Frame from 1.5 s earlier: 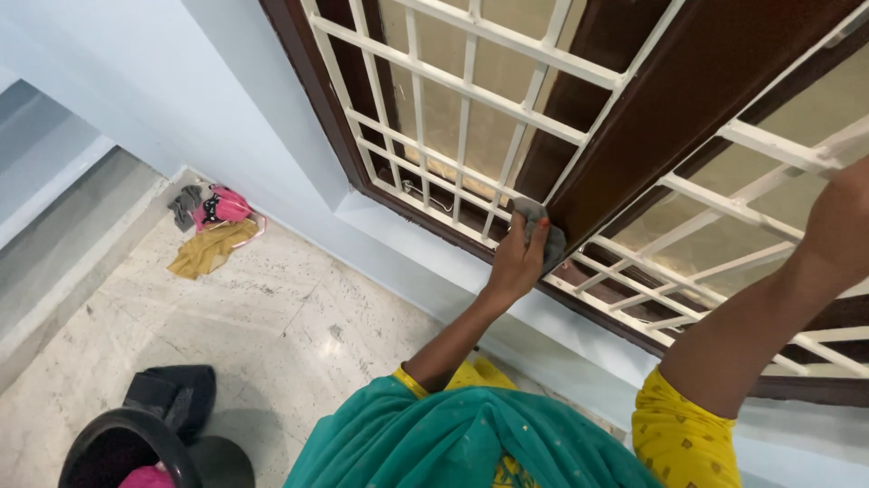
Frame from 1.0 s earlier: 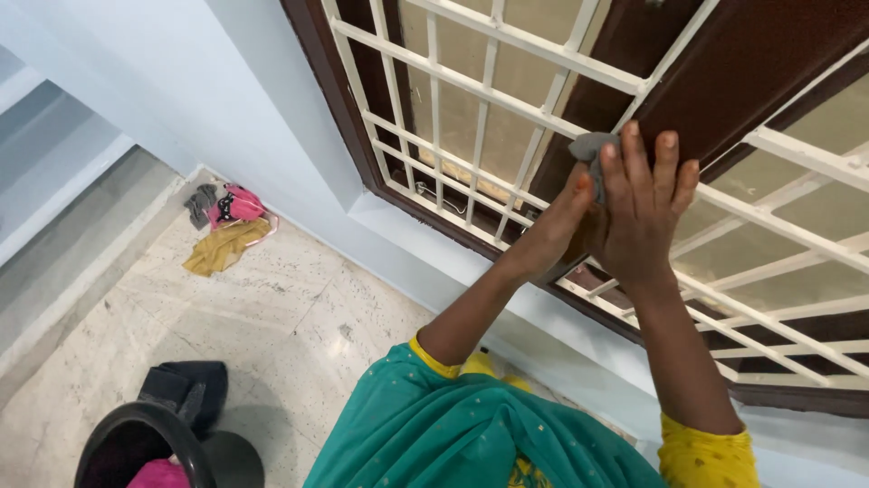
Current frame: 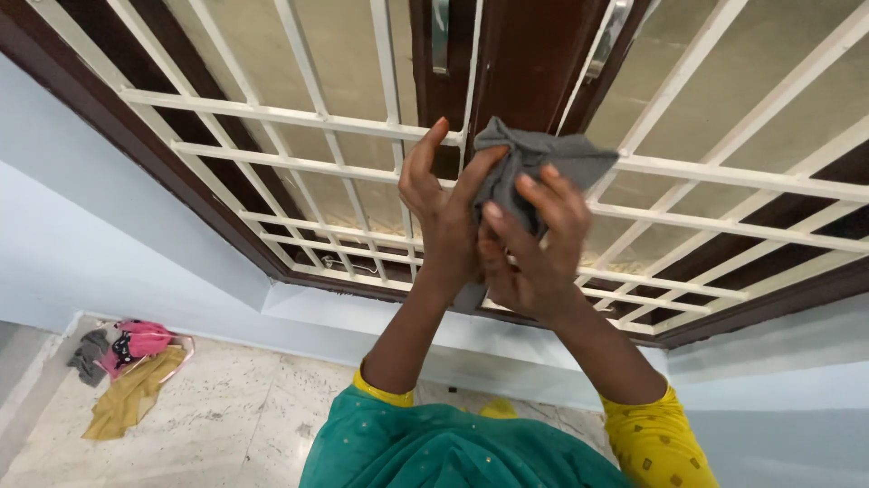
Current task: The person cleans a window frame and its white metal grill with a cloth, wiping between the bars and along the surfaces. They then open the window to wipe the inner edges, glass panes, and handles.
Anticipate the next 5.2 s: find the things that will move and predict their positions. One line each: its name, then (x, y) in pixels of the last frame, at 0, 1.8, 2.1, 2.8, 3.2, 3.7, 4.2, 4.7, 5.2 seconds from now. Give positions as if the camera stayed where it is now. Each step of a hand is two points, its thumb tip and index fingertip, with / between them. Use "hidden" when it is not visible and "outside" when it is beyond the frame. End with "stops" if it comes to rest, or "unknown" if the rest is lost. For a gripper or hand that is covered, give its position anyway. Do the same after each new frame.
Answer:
grey cleaning cloth: (532, 165) hidden hidden (646, 176) (751, 203) outside (747, 242) (527, 234) (487, 255)
left hand: (502, 191)/(497, 150) (459, 27)/(439, 24) (463, 28)/(441, 18) (462, 43)/(437, 32) (456, 49)/(429, 30) (450, 42)/(421, 34) (443, 33)/(416, 30) (449, 38)/(420, 14) (453, 42)/(424, 13)

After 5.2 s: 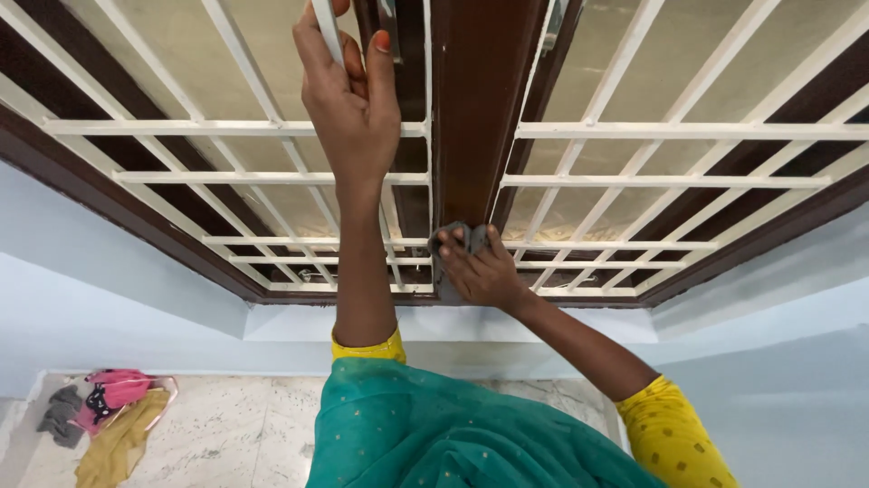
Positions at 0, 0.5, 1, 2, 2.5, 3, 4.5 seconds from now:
grey cleaning cloth: (458, 243) (424, 1) outside (466, 275) (466, 263) (527, 114) (714, 184)
left hand: (377, 31)/(341, 5) (386, 45)/(346, 2) (337, 51)/outside (344, 51)/(343, 19) (341, 51)/(359, 47) (344, 50)/outside (363, 42)/(347, 19)
right hand: (448, 264)/(439, 243) (448, 28)/outside outside (460, 287)/(432, 277) (465, 284)/(436, 268) (495, 151)/(480, 136) (687, 198)/(701, 193)

